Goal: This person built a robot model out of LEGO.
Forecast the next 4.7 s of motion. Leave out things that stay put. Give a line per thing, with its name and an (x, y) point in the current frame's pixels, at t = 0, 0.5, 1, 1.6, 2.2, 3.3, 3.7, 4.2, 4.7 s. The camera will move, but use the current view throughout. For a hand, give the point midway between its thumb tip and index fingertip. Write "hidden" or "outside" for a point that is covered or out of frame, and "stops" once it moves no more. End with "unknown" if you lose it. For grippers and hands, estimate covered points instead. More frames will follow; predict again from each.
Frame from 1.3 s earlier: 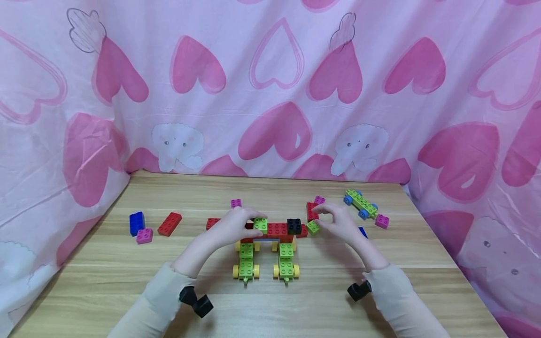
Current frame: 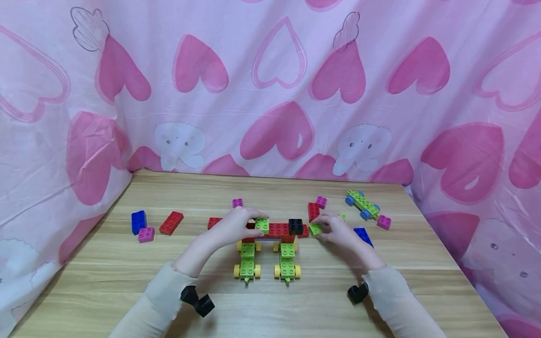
small lime green square brick: (315, 229) (317, 230) (318, 231) (311, 208) (282, 210) (275, 224) stops
right hand: (316, 231) (315, 234) (317, 234) (309, 209) (279, 212) (271, 228) stops

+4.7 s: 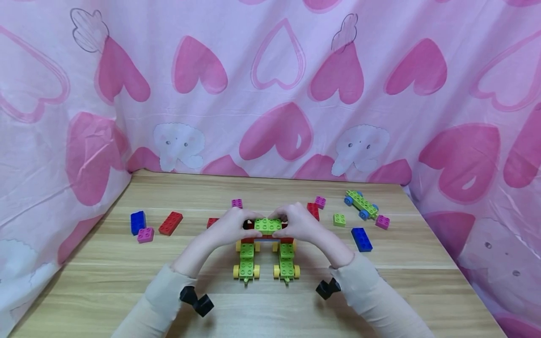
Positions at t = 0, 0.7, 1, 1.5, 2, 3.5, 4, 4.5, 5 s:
left hand: (266, 228) (266, 229) (266, 229) (266, 229) (266, 229) (147, 203) (138, 209) (139, 215) (143, 212)

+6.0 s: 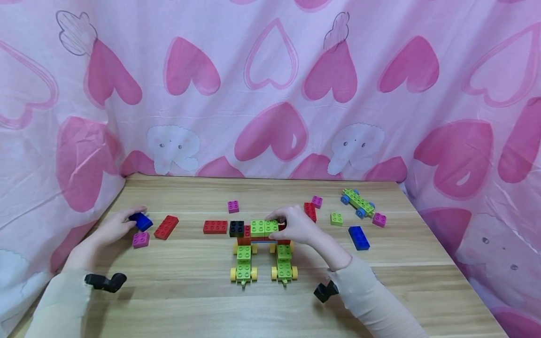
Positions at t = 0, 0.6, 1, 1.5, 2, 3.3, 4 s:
blue rectangular brick: (140, 221) (142, 220) (143, 219) (142, 220) (153, 208) (247, 210) (263, 220)
left hand: (139, 217) (143, 219) (144, 218) (142, 220) (153, 209) (248, 212) (264, 223)
right hand: (266, 230) (267, 230) (266, 230) (267, 230) (267, 229) (268, 211) (271, 222)

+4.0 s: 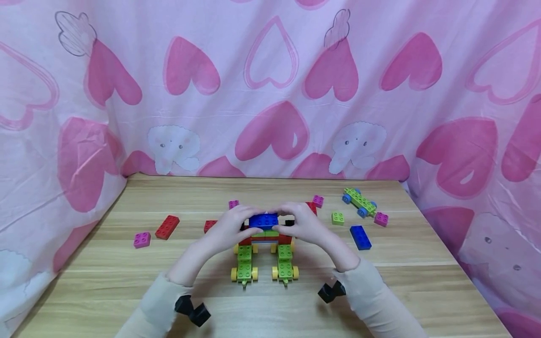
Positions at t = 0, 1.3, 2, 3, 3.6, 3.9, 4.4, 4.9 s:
right hand: (271, 222) (273, 223) (273, 224) (273, 225) (273, 225) (272, 225) (280, 220) (326, 209)

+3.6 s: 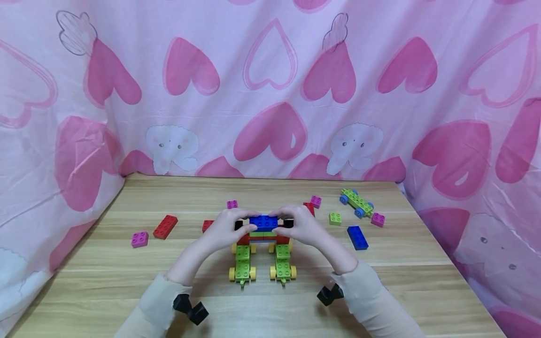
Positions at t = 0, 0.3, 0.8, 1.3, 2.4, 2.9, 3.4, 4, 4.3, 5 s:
blue rectangular brick: (357, 238) (357, 238) (357, 238) (357, 238) (356, 237) (356, 236) (355, 235) (353, 225) (344, 213) (301, 200)
right hand: (271, 224) (271, 224) (279, 219) (324, 209) (355, 233) (355, 235) (356, 239) (355, 229) (346, 214) (302, 201)

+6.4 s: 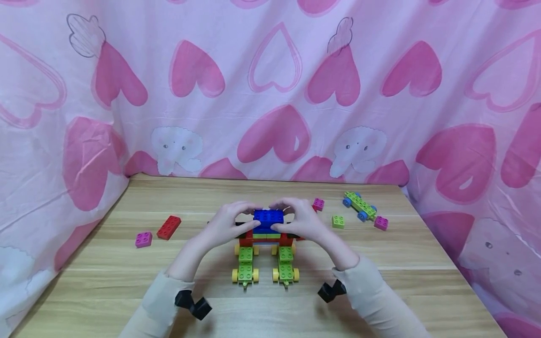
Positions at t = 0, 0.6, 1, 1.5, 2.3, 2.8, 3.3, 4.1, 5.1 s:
left hand: (262, 217) (261, 219) (260, 220) (259, 221) (259, 221) (259, 221) (259, 222) (225, 205) (177, 213)

